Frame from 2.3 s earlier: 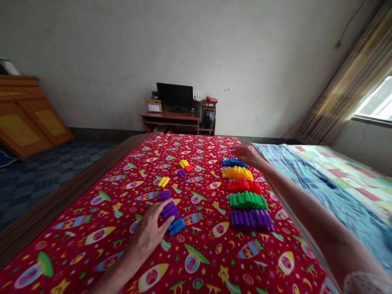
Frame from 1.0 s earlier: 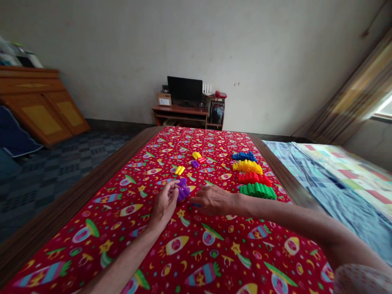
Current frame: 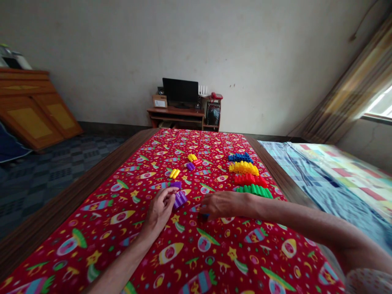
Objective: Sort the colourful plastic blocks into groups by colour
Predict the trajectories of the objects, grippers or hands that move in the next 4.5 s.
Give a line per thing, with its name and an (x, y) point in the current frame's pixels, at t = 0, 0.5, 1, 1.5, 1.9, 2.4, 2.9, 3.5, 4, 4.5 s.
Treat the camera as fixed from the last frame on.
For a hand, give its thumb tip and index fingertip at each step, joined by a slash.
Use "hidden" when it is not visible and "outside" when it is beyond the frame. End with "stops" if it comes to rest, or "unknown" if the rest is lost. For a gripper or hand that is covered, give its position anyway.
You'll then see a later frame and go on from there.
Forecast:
blue plastic block: (203, 216) (208, 212) (222, 177) (229, 157) (231, 157) hidden hidden hidden hidden hidden
purple plastic block: (179, 200) (180, 200) (179, 201) (180, 201) (182, 199) (212, 215) (263, 209) hidden hidden hidden
purple plastic block: (176, 185) (176, 185) (176, 185) (176, 185) (176, 185) (176, 185) (176, 185) (176, 185) (183, 199) (194, 219)
left hand: (176, 194)/(177, 191) (176, 194)/(178, 192) (175, 194)/(178, 192) (175, 194)/(178, 192) (178, 194)/(177, 188) (197, 210)/(193, 195) (195, 212)/(197, 204) (188, 206)/(192, 202) (166, 191)/(167, 185) (190, 212)/(193, 197)
right hand: (206, 220)/(202, 218) (213, 208)/(207, 211) unknown

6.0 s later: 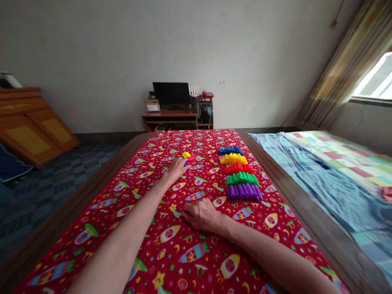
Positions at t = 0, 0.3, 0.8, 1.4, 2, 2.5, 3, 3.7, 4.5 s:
purple plastic block: (186, 163) (189, 167) (214, 172) (258, 181) (256, 188) hidden hidden hidden hidden
yellow plastic block: (170, 170) (170, 170) (170, 170) (170, 170) (170, 170) (170, 170) (173, 172) (192, 191) (242, 151)
left hand: (190, 165)/(190, 162) (194, 169)/(192, 172) (196, 190)/(198, 180) (196, 189)/(200, 186) (197, 190)/(200, 186) (194, 188)/(199, 186) (173, 175)/(177, 170) (192, 187)/(194, 175) (195, 188)/(201, 183)
right hand: (182, 213)/(189, 215) (183, 213)/(190, 215) (189, 200)/(185, 190) (257, 186)/(251, 176) (258, 193)/(251, 183) (258, 190)/(249, 182) (185, 240)/(188, 242) (196, 196)/(192, 196) (241, 154)/(238, 144)

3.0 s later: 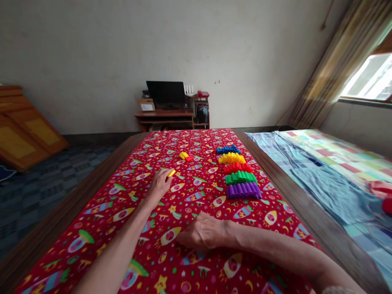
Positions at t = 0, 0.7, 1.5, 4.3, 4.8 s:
yellow plastic block: (171, 173) (192, 192) (241, 150) hidden hidden
left hand: (172, 176)/(175, 170) (192, 188)/(193, 175) (195, 189)/(200, 183) (195, 190)/(200, 185) (187, 177)/(192, 179)
right hand: (186, 242)/(189, 243) (196, 197)/(192, 197) (239, 153)/(236, 144) (188, 162)/(185, 161) (187, 168)/(186, 168)

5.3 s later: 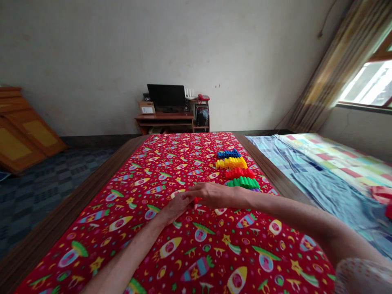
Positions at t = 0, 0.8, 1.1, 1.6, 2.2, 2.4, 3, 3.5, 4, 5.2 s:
yellow plastic block: (219, 164) (219, 164) (219, 164) (218, 164) (217, 152) (231, 149) (239, 156) hidden hidden hidden
red plastic block: (194, 200) (245, 167) (245, 169) hidden hidden hidden hidden hidden hidden hidden
left hand: (197, 196)/(195, 203) (198, 196)/(199, 199) (198, 196)/(199, 199) (198, 196)/(199, 199) (198, 196)/(199, 199) (198, 196)/(199, 199) (198, 196)/(199, 199) (197, 197)/(199, 198) (193, 197)/(198, 199) (177, 216)/(184, 219)
right hand: (199, 200)/(190, 203) (245, 170)/(236, 162) (245, 172)/(237, 166) (218, 166)/(214, 162) (217, 155)/(211, 152) (231, 151)/(226, 146) (236, 156)/(231, 152) (191, 249)/(192, 247) (172, 276)/(161, 276) (171, 281)/(159, 278)

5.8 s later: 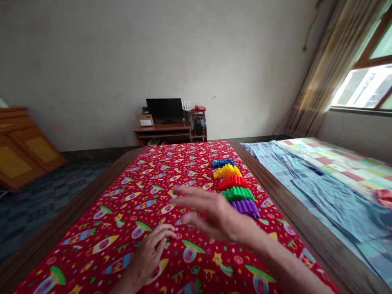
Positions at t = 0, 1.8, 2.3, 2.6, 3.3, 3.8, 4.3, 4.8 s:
pile of colourful plastic blocks: (233, 185) hidden (167, 225) (165, 228) (153, 226) (146, 224) (134, 222) (137, 224)
left hand: (167, 236)/(176, 240) (148, 223)/(147, 208) (155, 244)/(159, 219) outside/(219, 286) (196, 239)/(199, 218) (188, 228)/(190, 216) (168, 207)/(165, 191) (142, 228)/(145, 205)

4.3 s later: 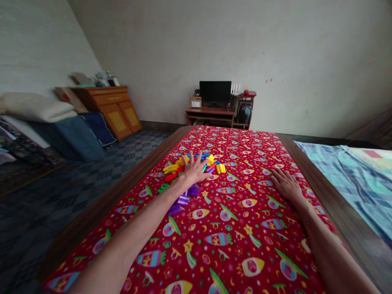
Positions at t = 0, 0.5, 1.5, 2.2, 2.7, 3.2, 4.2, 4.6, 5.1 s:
pile of colourful plastic blocks: (187, 176) (189, 177) (191, 174) (190, 174) (189, 175) (195, 176) (194, 179) (193, 179) (196, 184)
left hand: (210, 175)/(209, 162) (192, 181)/(195, 166) (200, 157)/(199, 152) (203, 183)/(207, 173) (173, 164)/(175, 160) (200, 229)/(211, 204) unknown

